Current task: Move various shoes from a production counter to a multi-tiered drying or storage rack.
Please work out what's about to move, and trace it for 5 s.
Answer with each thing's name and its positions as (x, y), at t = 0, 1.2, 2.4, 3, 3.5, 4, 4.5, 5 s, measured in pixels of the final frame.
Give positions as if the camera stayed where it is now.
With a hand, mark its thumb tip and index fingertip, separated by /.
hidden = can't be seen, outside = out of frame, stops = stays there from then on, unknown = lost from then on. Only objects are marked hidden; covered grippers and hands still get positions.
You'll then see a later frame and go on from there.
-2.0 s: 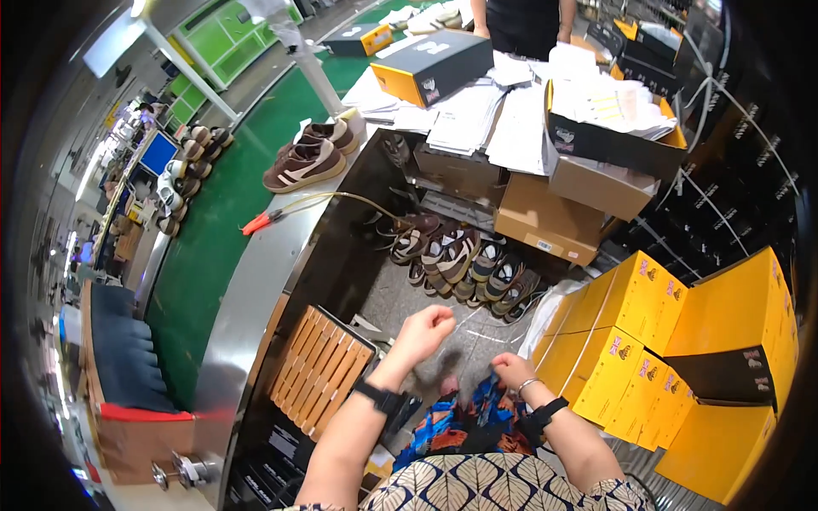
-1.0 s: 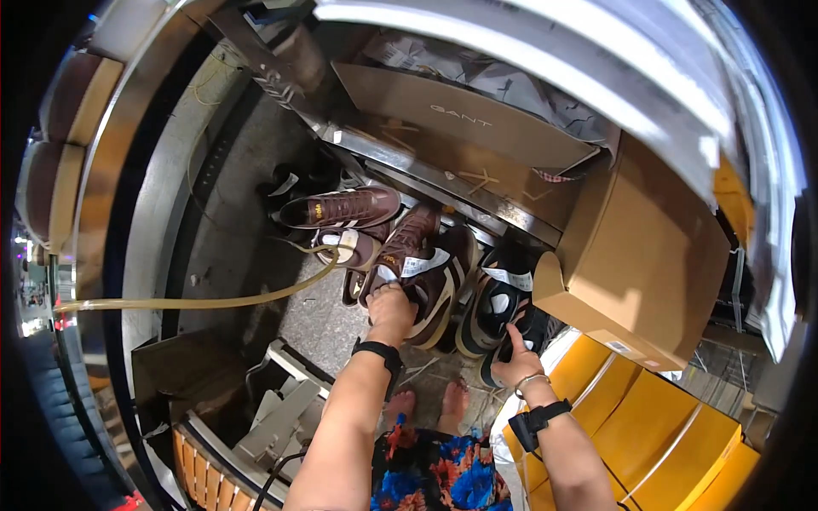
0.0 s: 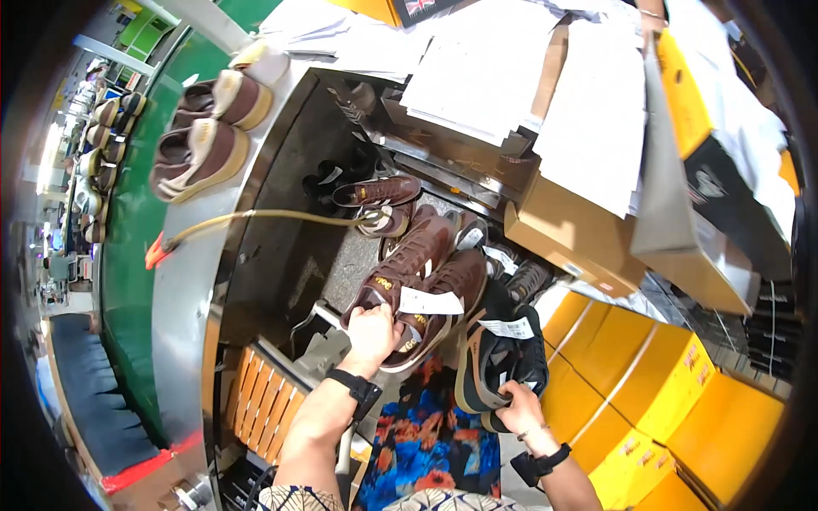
black sneaker pair with tan stripes: (502, 358) outside hidden hidden hidden hidden hidden hidden
right hand: (502, 406)/(503, 391) outside unknown

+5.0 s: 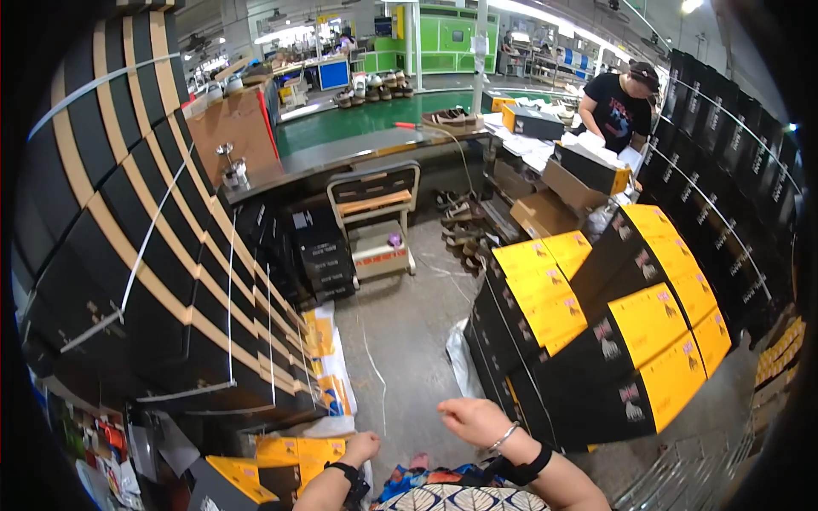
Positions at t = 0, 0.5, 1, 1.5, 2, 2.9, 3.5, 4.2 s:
olive and grey sneaker pair: (463, 233) (463, 233) (463, 233) (463, 233) (463, 233) (463, 233) (481, 239) (470, 198)
olive and grey sneaker pair: (476, 253) (476, 253) (476, 253) (476, 253) (476, 253) (476, 253) (502, 254) (495, 204)
left hand: (380, 443)/(378, 441) (354, 318)/(352, 319) (380, 177)/(380, 177) (456, 174)/(455, 177) (463, 222)/(462, 224) (464, 243)/(476, 244) (467, 245)/(472, 248) (461, 188)/(468, 196)
right hand: (447, 417)/(442, 407) (396, 295)/(391, 294) (412, 235)/(412, 237) (455, 232)/(455, 236) (480, 255)/(481, 258) (481, 273)/(488, 267) (491, 271)/(495, 270) (482, 211)/(487, 218)

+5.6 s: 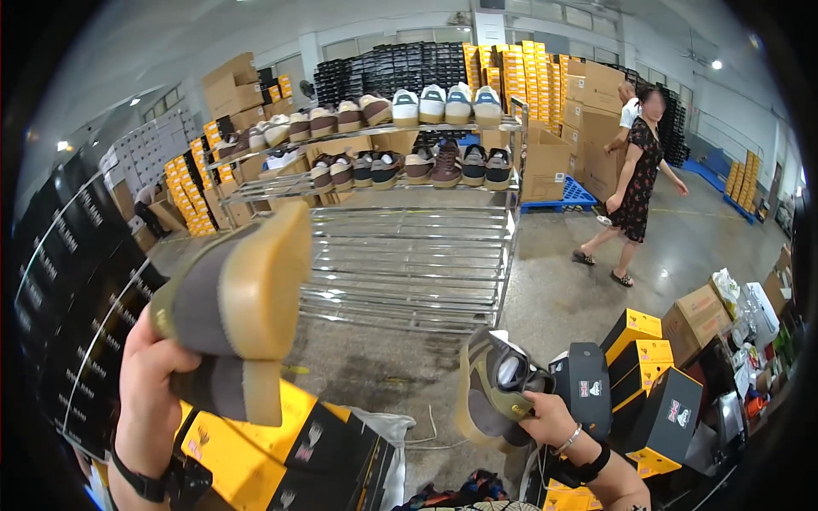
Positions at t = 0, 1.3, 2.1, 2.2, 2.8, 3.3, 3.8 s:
olive and grey sneaker pair: (230, 313) (413, 206) (429, 212) (429, 212) hidden hidden hidden
olive and grey sneaker pair: (501, 390) (481, 225) (473, 212) (473, 212) hidden hidden hidden
left hand: (189, 365)/(193, 290) (413, 222)/(411, 219) (439, 300)/(436, 295) (442, 315)/(439, 313) (478, 481)/(472, 481) outside unknown
right hand: (519, 416)/(514, 399) (486, 236)/(482, 233) (458, 241)/(457, 243) (450, 249)/(449, 251) (435, 455)/(432, 464) outside unknown

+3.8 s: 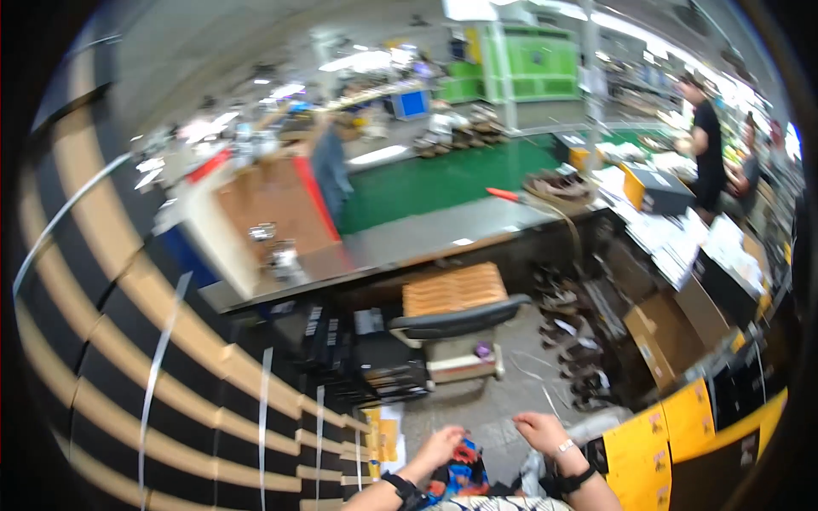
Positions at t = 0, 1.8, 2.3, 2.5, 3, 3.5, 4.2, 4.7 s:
brown sneaker pair with cream stripes: (582, 362) (578, 363) (571, 358) (563, 344) (591, 298) (614, 311) outside hidden
black sneaker pair with tan stripes: (592, 390) (595, 391) (594, 384) (596, 366) (616, 331) (654, 380) hidden hidden
left hand: (462, 435)/(465, 431) (567, 374)/(568, 360) (559, 364)/(557, 360) (548, 350)/(547, 346) (561, 300)/(563, 294) (577, 286)/(578, 288) outside unknown
right hand: (519, 425)/(513, 420) (567, 408)/(578, 403) (583, 401)/(586, 399) (587, 383)/(590, 380) (600, 363)/(604, 363) (597, 439)/(614, 437) unknown

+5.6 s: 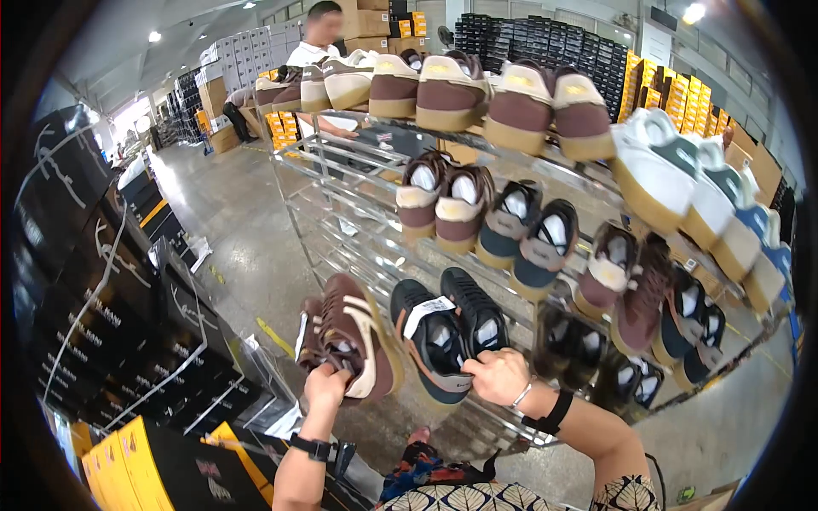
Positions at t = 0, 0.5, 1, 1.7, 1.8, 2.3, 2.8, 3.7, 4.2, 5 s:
brown sneaker pair with cream stripes: (348, 339) (436, 290) (429, 273) hidden hidden hidden hidden hidden hidden hidden
black sneaker pair with tan stripes: (447, 332) (490, 309) (496, 300) hidden hidden hidden hidden hidden hidden hidden
left hand: (345, 373)/(340, 374) (431, 271)/(428, 261) (408, 348)/(404, 337) outside outside unknown
right hand: (477, 376)/(471, 372) (501, 320)/(494, 313) (481, 341)/(474, 330) outside outside outside unknown

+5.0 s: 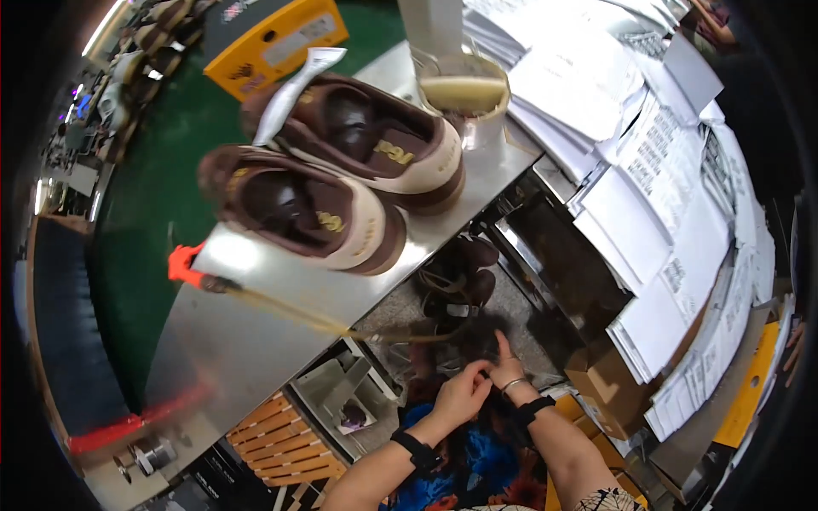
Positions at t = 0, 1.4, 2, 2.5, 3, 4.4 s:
maroon sneaker with cream heel: hidden (429, 284) (405, 304) (401, 326) (368, 328) (403, 374)
maroon sneaker with cream stripes: hidden (452, 253) (463, 259) (430, 340) (400, 334) (433, 381)
brown leather sneaker pair with white tag: (458, 300) (458, 300) (458, 300) (458, 300) (458, 300) (483, 321)
left hand: (489, 384)/(484, 368) (452, 298)/(440, 292) (427, 339)/(417, 332) (415, 349)/(421, 326) (387, 346)/(392, 332) (407, 394)/(405, 378)
right hand: (489, 364)/(500, 332) (431, 257)/(428, 252) (463, 273)/(471, 264) (430, 343)/(438, 339) (420, 328)/(422, 324) (486, 337)/(486, 325)

